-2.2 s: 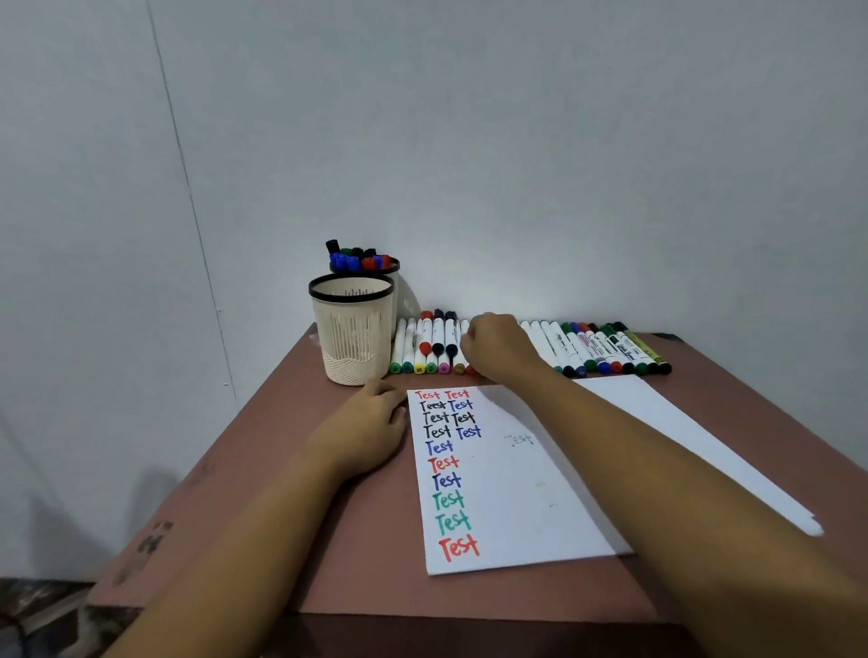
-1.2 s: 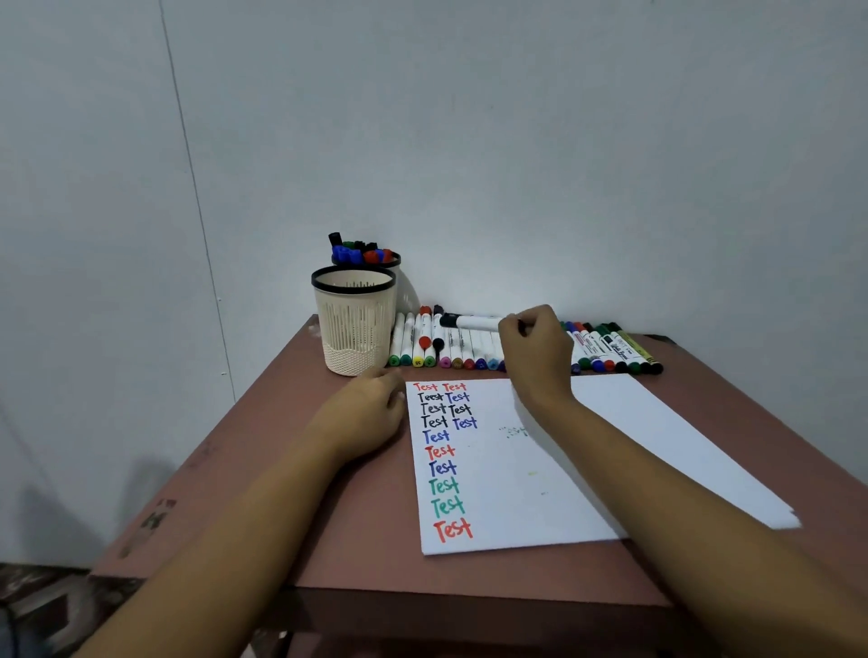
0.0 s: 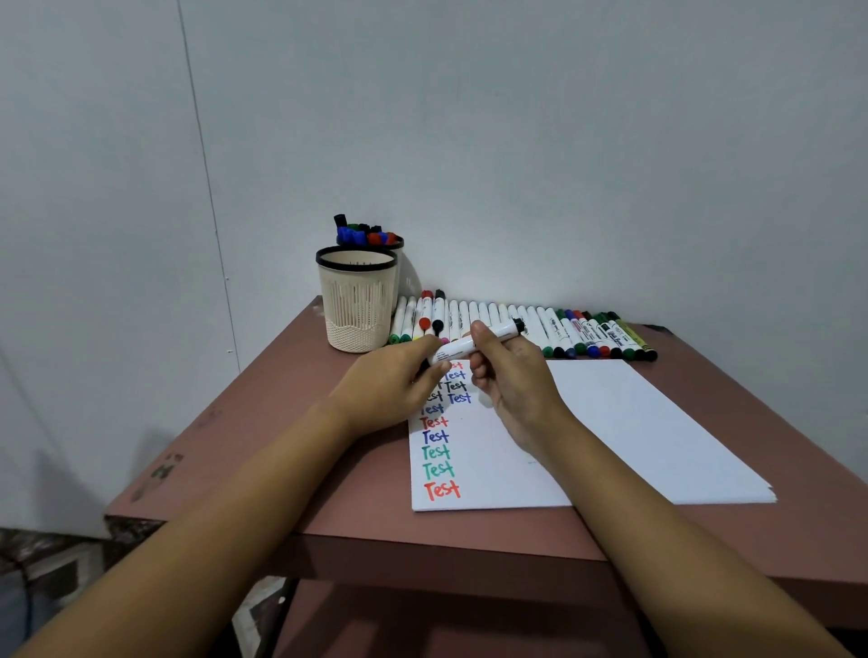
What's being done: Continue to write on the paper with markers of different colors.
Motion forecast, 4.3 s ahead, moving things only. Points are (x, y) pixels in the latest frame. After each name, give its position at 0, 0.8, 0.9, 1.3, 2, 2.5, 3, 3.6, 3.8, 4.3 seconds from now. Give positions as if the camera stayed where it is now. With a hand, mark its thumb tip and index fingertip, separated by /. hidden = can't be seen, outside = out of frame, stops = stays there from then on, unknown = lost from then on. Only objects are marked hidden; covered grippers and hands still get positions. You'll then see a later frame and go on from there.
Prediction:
black-capped white marker: (472, 342) (468, 342) (468, 342) (467, 344) (476, 337) (522, 337) (499, 353) stops
black marker cap: hidden (419, 367) (419, 367) (417, 369) (421, 367) (408, 359) (396, 352) stops
left hand: (449, 359)/(445, 350) (460, 358)/(464, 360) (461, 360)/(467, 359) (462, 366)/(464, 372) (460, 357)/(452, 357) (395, 325)/(416, 330) (407, 353)/(401, 322) (407, 357)/(403, 339) stops
right hand: (472, 323)/(461, 348) (471, 320)/(461, 340) (470, 321)/(461, 340) (468, 327)/(457, 340) (471, 319)/(465, 342) (516, 321)/(511, 324) (463, 371)/(473, 371) (463, 371)/(472, 372) (459, 375)/(469, 379) (463, 372)/(476, 379)

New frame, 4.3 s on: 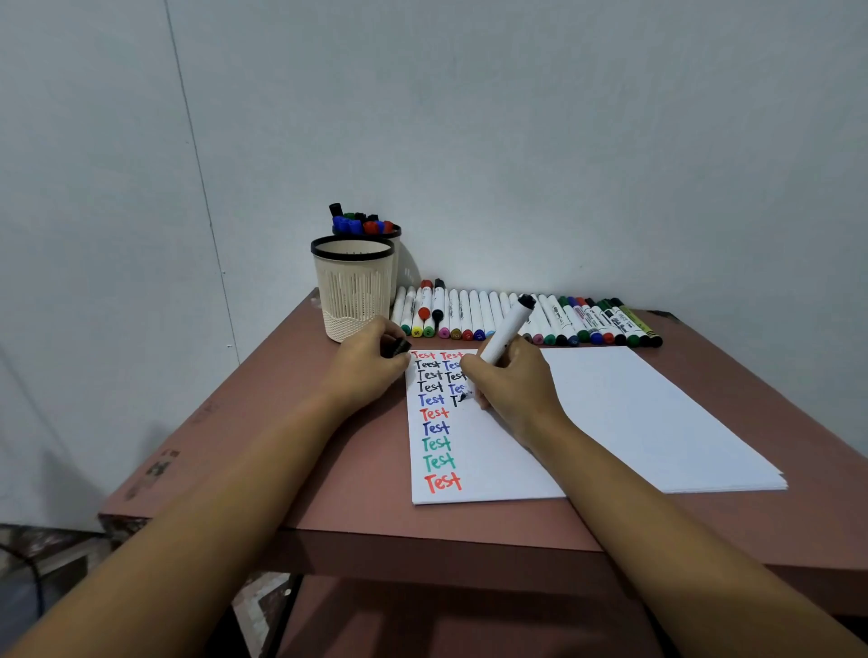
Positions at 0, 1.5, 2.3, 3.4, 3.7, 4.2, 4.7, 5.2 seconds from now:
black-capped white marker: (498, 343) (507, 341) (522, 319) (498, 322) (493, 321) (454, 298) (364, 170) (359, 196)
black marker cap: (397, 347) (397, 348) (426, 352) (448, 339) (440, 343) (395, 302) (345, 137) (357, 176)
left hand: (407, 347)/(403, 331) (408, 349)/(405, 331) (436, 355)/(434, 330) (452, 330)/(459, 353) (446, 327)/(454, 355) (420, 302)/(422, 308) (357, 147)/(341, 133) (361, 191)/(347, 163)
right hand: (463, 362)/(476, 368) (477, 354)/(490, 365) (483, 320)/(488, 323) (460, 324)/(463, 326) (453, 328)/(453, 324) (519, 305)/(502, 303) (464, 369)/(469, 361) (460, 368)/(464, 349)

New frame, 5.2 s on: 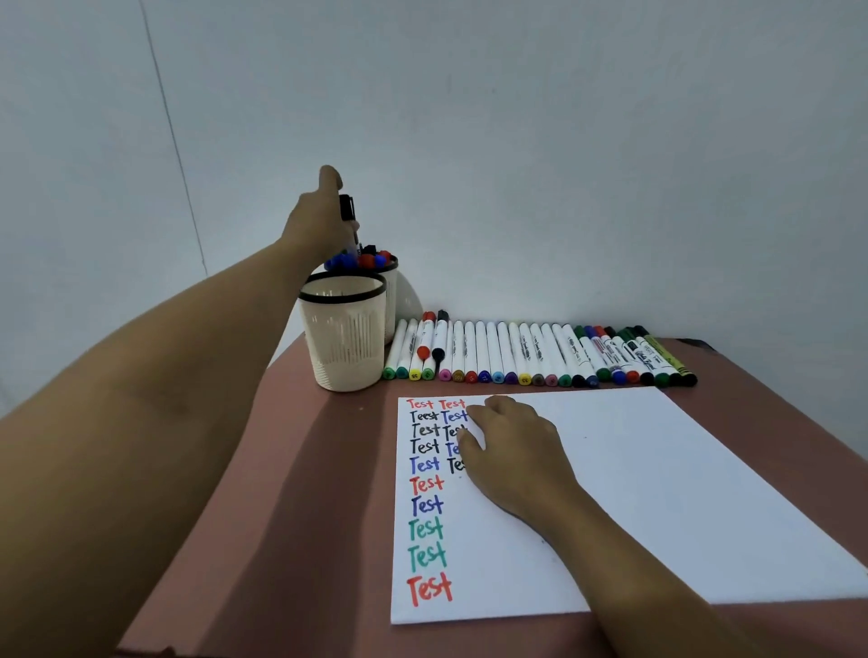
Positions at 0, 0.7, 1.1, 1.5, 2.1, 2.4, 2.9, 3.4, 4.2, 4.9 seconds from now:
black-capped white marker: (441, 335) (441, 335) (441, 335) (441, 335) (445, 325) (465, 325) (478, 389) (479, 393) (470, 393) (520, 402)
black marker cap: hidden hidden hidden hidden hidden (426, 328) hidden hidden (402, 421) (390, 393)
left hand: (352, 223)/(336, 194) (406, 231)/(409, 221) (408, 410)/(408, 396) (406, 411)/(405, 396) (406, 407)/(406, 390) (415, 406)/(414, 360) (443, 405)/(436, 388) (452, 412)/(447, 380) (455, 420)/(457, 383) (402, 395)/(397, 358)
right hand: (460, 421)/(466, 396) (463, 422)/(469, 401) (461, 417)/(470, 405) (444, 335)/(452, 351) (468, 333)/(461, 341) (506, 307)/(495, 323) (512, 351)/(497, 382) (486, 361)/(475, 396) (479, 364)/(464, 383) (481, 418)/(485, 426)

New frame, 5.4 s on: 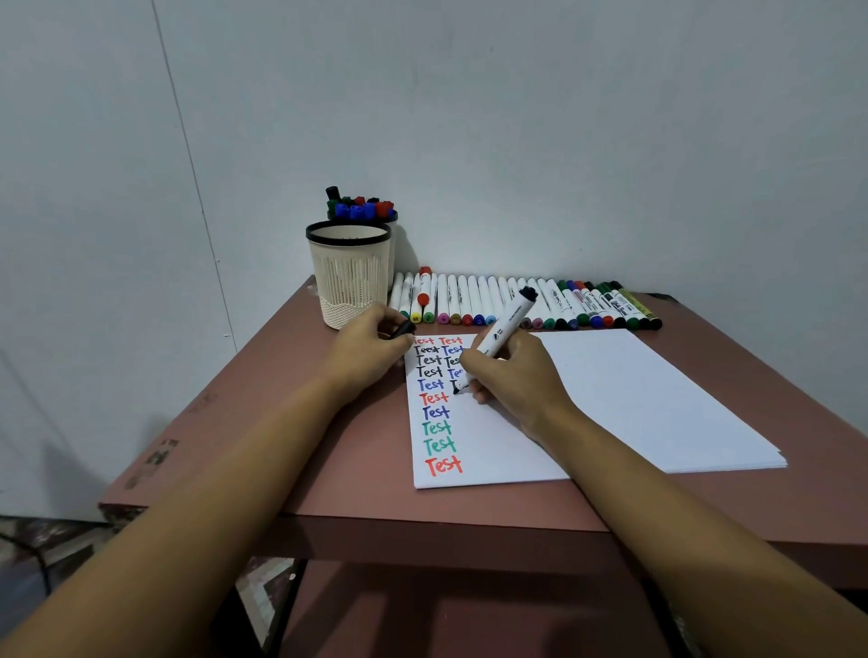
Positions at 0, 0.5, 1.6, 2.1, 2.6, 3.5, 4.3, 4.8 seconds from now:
black-capped white marker: (498, 336) (497, 336) (505, 333) (514, 332) (512, 332) (520, 313) (501, 309) (467, 288)
black marker cap: (400, 330) (401, 330) (401, 332) (402, 331) (402, 331) (432, 334) (446, 337) (417, 283)
left hand: (409, 332)/(406, 320) (410, 333)/(406, 320) (412, 335)/(408, 323) (412, 335)/(408, 323) (412, 335)/(410, 323) (441, 338)/(445, 316) (461, 332)/(456, 347) (433, 286)/(433, 281)
right hand: (462, 357)/(472, 360) (459, 355)/(476, 363) (464, 350)/(482, 360) (477, 348)/(491, 357) (479, 345)/(493, 355) (480, 311)/(481, 314) (469, 314)/(463, 328) (540, 277)/(500, 295)

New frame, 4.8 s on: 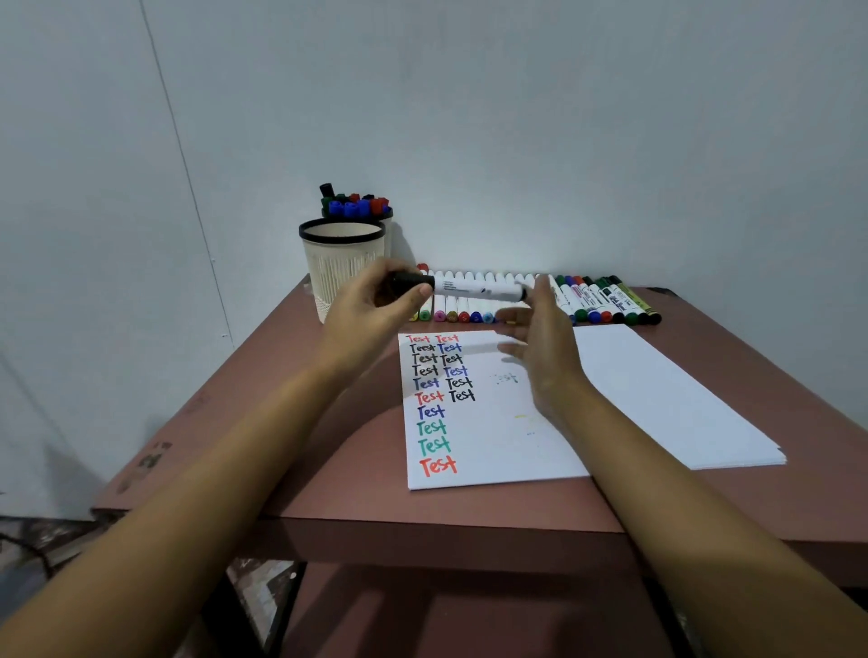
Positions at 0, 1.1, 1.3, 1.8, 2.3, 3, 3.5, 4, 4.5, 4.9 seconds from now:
black-capped white marker: (461, 286) (362, 182) (360, 190) hidden hidden hidden hidden hidden hidden hidden
red-capped white marker: (422, 270) (422, 270) (422, 270) (422, 270) (422, 270) (422, 270) (446, 269) (473, 326) stops
black marker cap: (410, 282) (361, 174) hidden hidden hidden hidden hidden hidden hidden hidden
left hand: (426, 285)/(426, 279) (367, 174)/(358, 173) (355, 170)/(346, 189) (359, 167)/(357, 169) (391, 335)/(393, 332) (395, 340)/(396, 335) (391, 335)/(396, 324) (438, 347)/(433, 322) (446, 344)/(444, 317) (454, 345)/(448, 338)
right hand: (535, 274)/(496, 293) (456, 353)/(455, 333) (456, 355)/(455, 335) (457, 353)/(456, 334) (458, 356)/(460, 348) (413, 284)/(427, 281) (459, 270)/(461, 288) (507, 313)/(491, 329) (475, 306)/(465, 332) (476, 304)/(466, 328)

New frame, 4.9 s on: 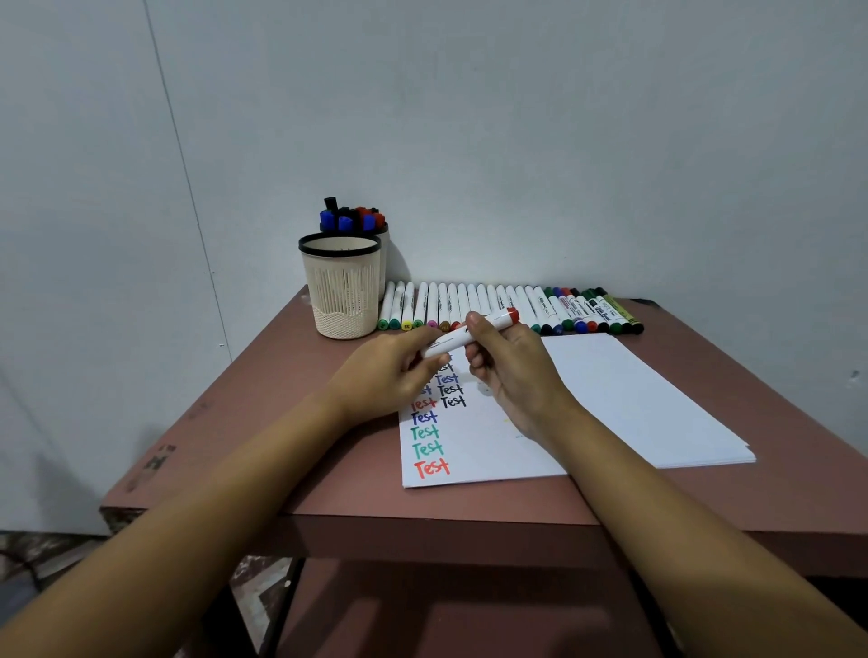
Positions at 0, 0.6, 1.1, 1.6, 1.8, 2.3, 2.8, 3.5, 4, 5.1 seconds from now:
red-capped white marker: (464, 334) (462, 329) (511, 335) (487, 348) (484, 350) (483, 353) (488, 350) (491, 348) (493, 349) (504, 327)
red marker cap: hidden (399, 353) (381, 334) (387, 330) (387, 331) (389, 335) (390, 336) (391, 337) (390, 337) (418, 343)
left hand: (446, 352)/(441, 345) (445, 347)/(437, 315) (389, 328)/(386, 292) (398, 333)/(396, 321) (397, 335)/(392, 326) (399, 338)/(397, 328) (399, 339)/(397, 329) (401, 341)/(399, 329) (400, 340)/(400, 329) (429, 348)/(429, 327)
right hand: (466, 313)/(457, 336) (475, 306)/(461, 325) (472, 355)/(478, 346) (454, 370)/(464, 375) (451, 372)/(462, 375) (450, 371)/(464, 379) (455, 367)/(469, 377) (458, 361)/(476, 376) (464, 361)/(481, 376) (473, 322)/(471, 320)

